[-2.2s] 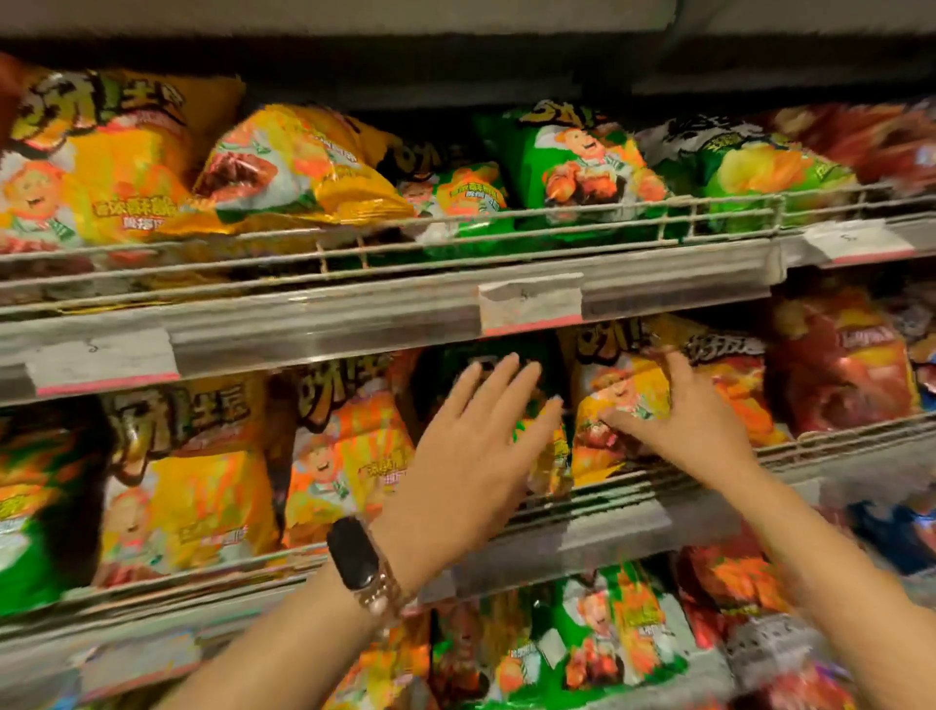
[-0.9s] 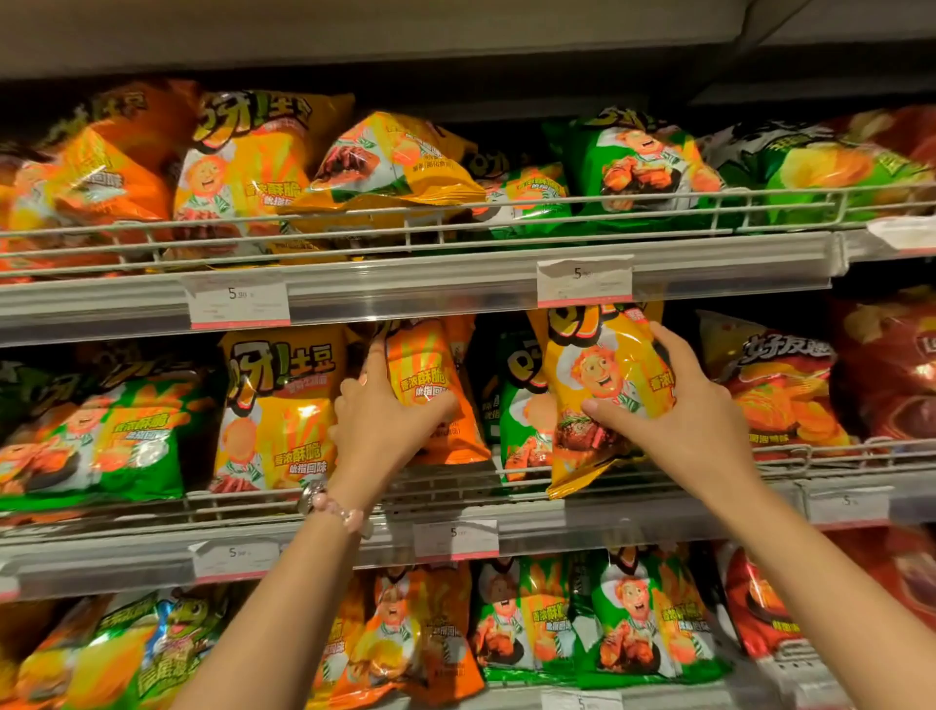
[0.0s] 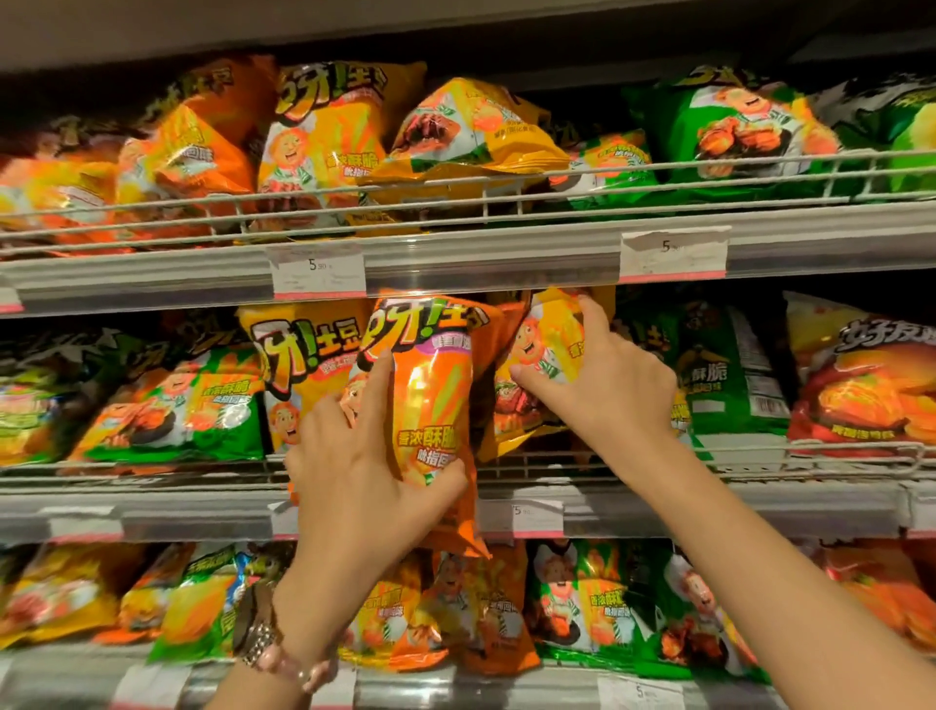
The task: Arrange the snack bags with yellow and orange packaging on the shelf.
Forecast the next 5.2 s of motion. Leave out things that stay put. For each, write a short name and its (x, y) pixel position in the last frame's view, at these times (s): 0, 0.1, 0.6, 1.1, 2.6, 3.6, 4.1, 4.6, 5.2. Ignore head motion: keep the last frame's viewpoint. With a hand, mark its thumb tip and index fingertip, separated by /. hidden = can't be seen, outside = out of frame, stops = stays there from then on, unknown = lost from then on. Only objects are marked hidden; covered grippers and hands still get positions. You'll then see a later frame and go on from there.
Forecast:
yellow chef snack bag: (541, 366) (532, 371) hidden hidden hidden (478, 404) stops
orange chef snack bag: (427, 410) (423, 415) (429, 417) (461, 401) (337, 412) (180, 434) (168, 397) (212, 421) (239, 420)
green chef snack bag: (193, 410) (193, 410) (193, 410) (193, 410) (202, 412) outside outside outside (45, 416)
left hand: (457, 462)/(384, 354) (445, 469)/(376, 356) (469, 475)/(388, 364) (514, 476)/(430, 364) (208, 391)/(166, 385) outside outside outside outside/(28, 423)
right hand: (513, 358)/(587, 283) (501, 364)/(573, 289) (481, 403)/(501, 362) (433, 394)/(494, 347) (293, 398)/(399, 404) (152, 420)/(240, 389) (172, 360)/(202, 353) (237, 365)/(260, 371) (168, 348)/(222, 345)

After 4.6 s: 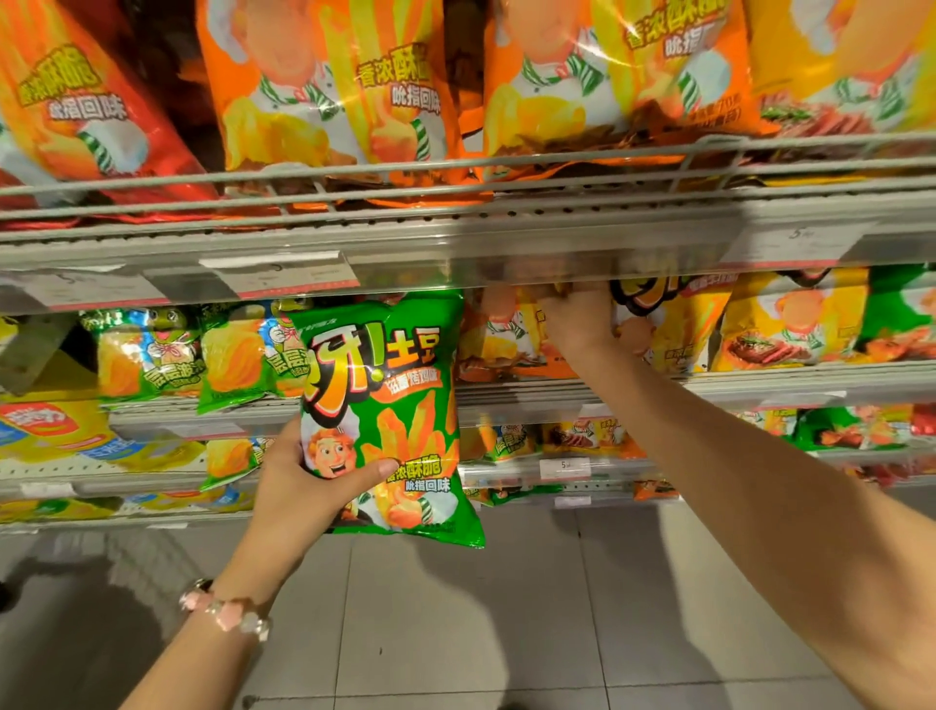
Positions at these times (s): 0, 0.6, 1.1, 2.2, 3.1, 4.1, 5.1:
orange chef snack bag: (512, 334) (518, 306) stops
green chef snack bag: (388, 417) (456, 406) (633, 404) outside outside outside outside
orange chef snack bag: (714, 439) (714, 439) (714, 439) (714, 439) (714, 439) (714, 439) (697, 412)
left hand: (387, 470)/(365, 425) (472, 467)/(441, 412) (666, 473)/(627, 416) (876, 419)/(922, 342) (854, 396)/outside (821, 407)/(907, 375) (675, 449)/(673, 401)
right hand: (534, 275)/(547, 272) (540, 311)/(556, 276) (686, 453)/(737, 370) outside outside outside (690, 427)/(703, 390)

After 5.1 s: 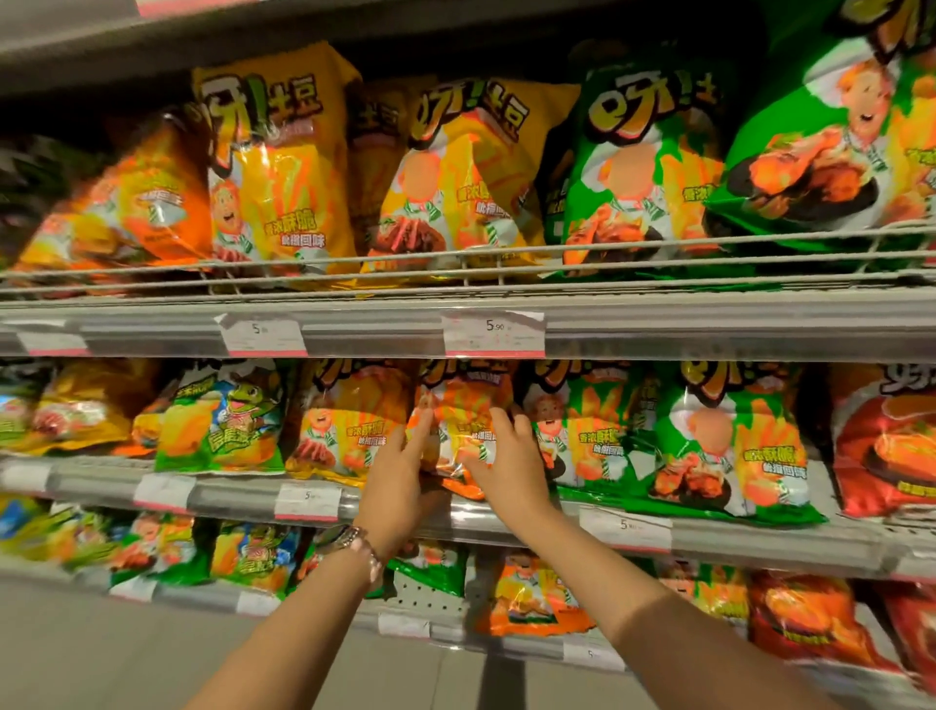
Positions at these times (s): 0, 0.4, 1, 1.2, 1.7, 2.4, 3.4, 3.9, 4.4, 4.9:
orange chef snack bag: (465, 422) (458, 425) (428, 433) (388, 436) (276, 430) (258, 418) (257, 410) (273, 403) stops
green frog snack bag: (222, 420) (222, 420) (222, 420) (222, 420) (224, 412) (158, 412) (156, 421) (134, 404) (163, 398) (173, 398)
yellow chef snack bag: (88, 405) (88, 405) (88, 405) (88, 405) (88, 405) (88, 405) (88, 405) (88, 405) (105, 397) (120, 394)
left hand: (449, 485)/(429, 398) (430, 449)/(394, 405) (424, 452)/(409, 423) (370, 451)/(362, 423) (233, 440)/(176, 383) (145, 429)/(95, 373) (132, 457)/(88, 396) (115, 430)/(70, 379) (77, 419)/(56, 382) (113, 427)/(68, 380)
right hand: (461, 447)/(488, 400) (462, 452)/(504, 415) (443, 435)/(487, 404) (418, 434)/(435, 409) (310, 423)/(332, 403) (285, 398)/(311, 382) (257, 406)/(295, 368) (100, 419)/(169, 358) (136, 391)/(199, 351) (141, 394)/(200, 348)

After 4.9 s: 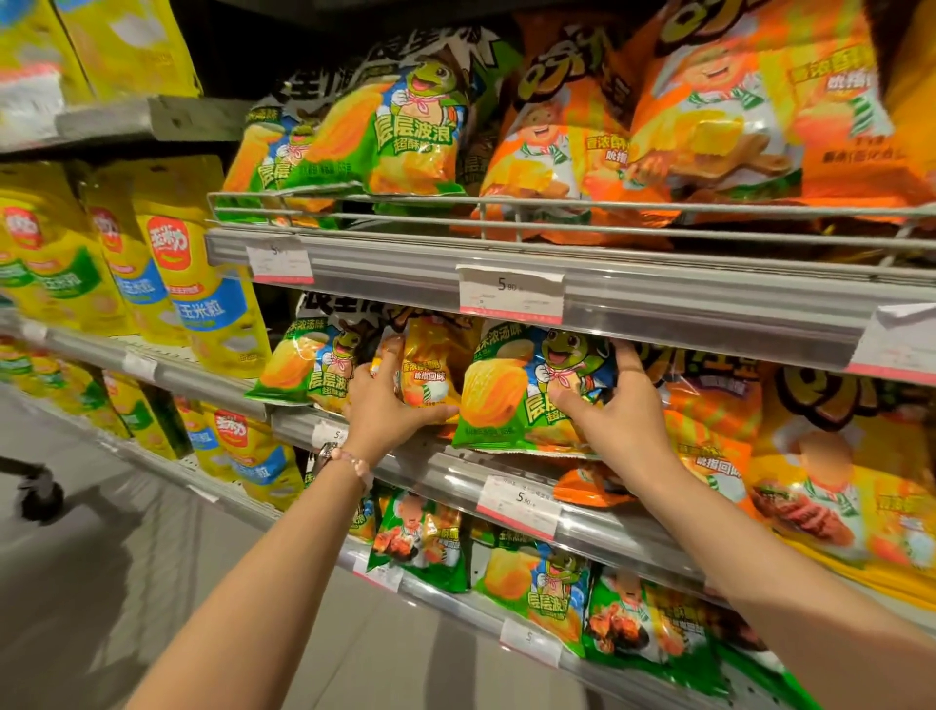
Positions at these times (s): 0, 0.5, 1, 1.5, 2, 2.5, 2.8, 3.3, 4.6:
green frog snack bag: (538, 388) (541, 388) (447, 372) (466, 364) (439, 369) (412, 374) stops
yellow chef snack bag: (427, 363) (392, 357) (340, 365) (390, 372) (462, 393) (526, 438) (638, 494) outside outside
left hand: (457, 408)/(401, 341) (413, 399)/(361, 326) (350, 435)/(292, 351) (404, 436)/(345, 351) (500, 491)/(400, 363) (530, 413)/(468, 381) (659, 488)/(583, 437) outside/(851, 461) outside
right hand: (548, 383)/(603, 332) (558, 381)/(616, 338) (446, 371)/(510, 328) (450, 377)/(485, 349) (431, 413)/(529, 365) (560, 444)/(612, 393) (722, 537)/(712, 439) outside outside

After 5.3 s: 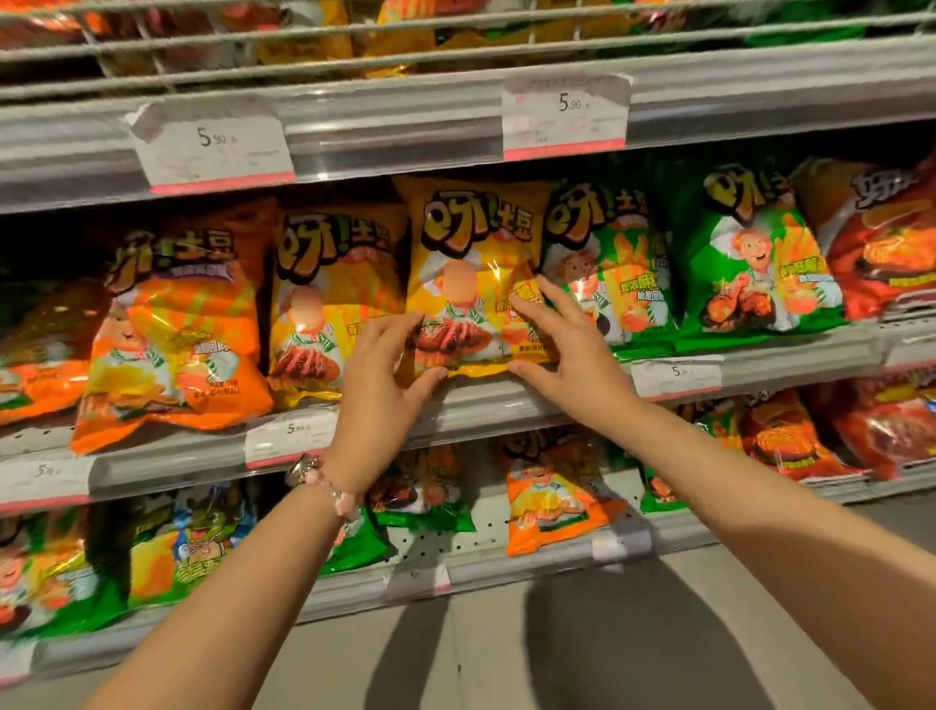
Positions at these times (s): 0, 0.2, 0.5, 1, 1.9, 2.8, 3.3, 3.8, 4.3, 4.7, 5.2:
orange chef snack bag: (559, 493) (559, 493) (559, 493) (539, 490) (514, 494) (257, 556) (260, 556) (260, 549) (239, 565) (199, 551) (182, 566)
green chef snack bag: (51, 574) (51, 574) (51, 574) (51, 574) (51, 574) (51, 574) (51, 574) (44, 565) (14, 572) outside outside
left hand: (442, 366)/(420, 309) (440, 364)/(420, 307) (445, 383)/(427, 309) (489, 568)/(486, 526) (451, 561)/(447, 490) (215, 568)/(234, 518) (124, 556)/(110, 549) (107, 548)/outside (58, 565)/outside (44, 568)/outside (48, 586)/(8, 540)
right hand: (507, 359)/(511, 291) (507, 358)/(511, 290) (510, 361)/(514, 294) (540, 488)/(529, 457) (492, 480)/(536, 478) (252, 542)/(313, 479) (209, 580)/(279, 514) (228, 564)/(275, 506) (191, 603)/(246, 554) (177, 554)/(206, 521) (153, 574)/(194, 535)

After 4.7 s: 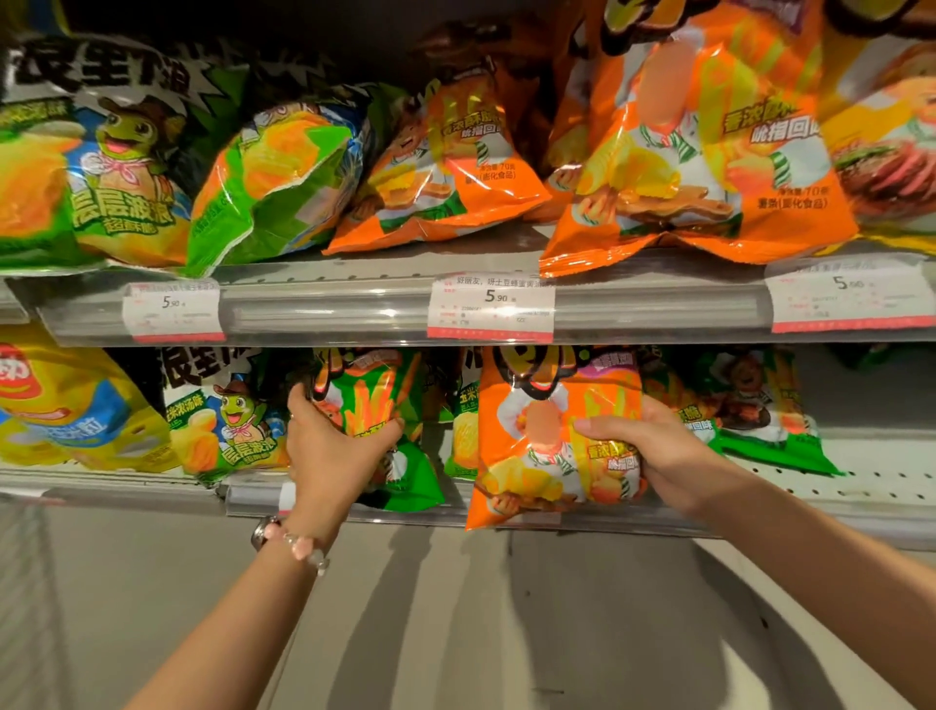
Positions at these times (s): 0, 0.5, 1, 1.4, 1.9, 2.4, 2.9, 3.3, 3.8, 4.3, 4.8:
orange chef snack bag: (559, 432) (586, 445) (772, 460) outside outside outside (832, 459) (873, 455) (837, 450) (780, 452) (716, 463)
green chef snack bag: (373, 425) (422, 441) (602, 472) (850, 455) outside (918, 408) (903, 435) (884, 467) (884, 467) hidden hidden
green frog snack bag: (462, 425) (462, 425) (462, 425) (462, 425) (462, 425) (462, 425) (462, 425) (515, 424) (464, 418) (365, 417) (359, 426)
green chef snack bag: (675, 426) (675, 426) (675, 426) (675, 426) (675, 426) (675, 426) (614, 406) (603, 427) (603, 427) (603, 427) (558, 469)
left hand: (407, 417)/(306, 384) (453, 436)/(374, 381) (612, 488)/(518, 401) (802, 451)/(689, 393) (915, 414)/(811, 451) (790, 413)/(769, 421) (727, 416)/(740, 400) (562, 414)/(509, 395) (509, 427)/(425, 401) (396, 424)/(312, 412) (615, 420)/(559, 408)
right hand: (575, 430)/(565, 399) (629, 447)/(590, 412) (811, 490)/(759, 435) outside outside outside/(894, 408) (887, 455)/(810, 426) outside/(835, 427) outside/(801, 418) (894, 475)/(762, 437) (811, 484)/(698, 442)

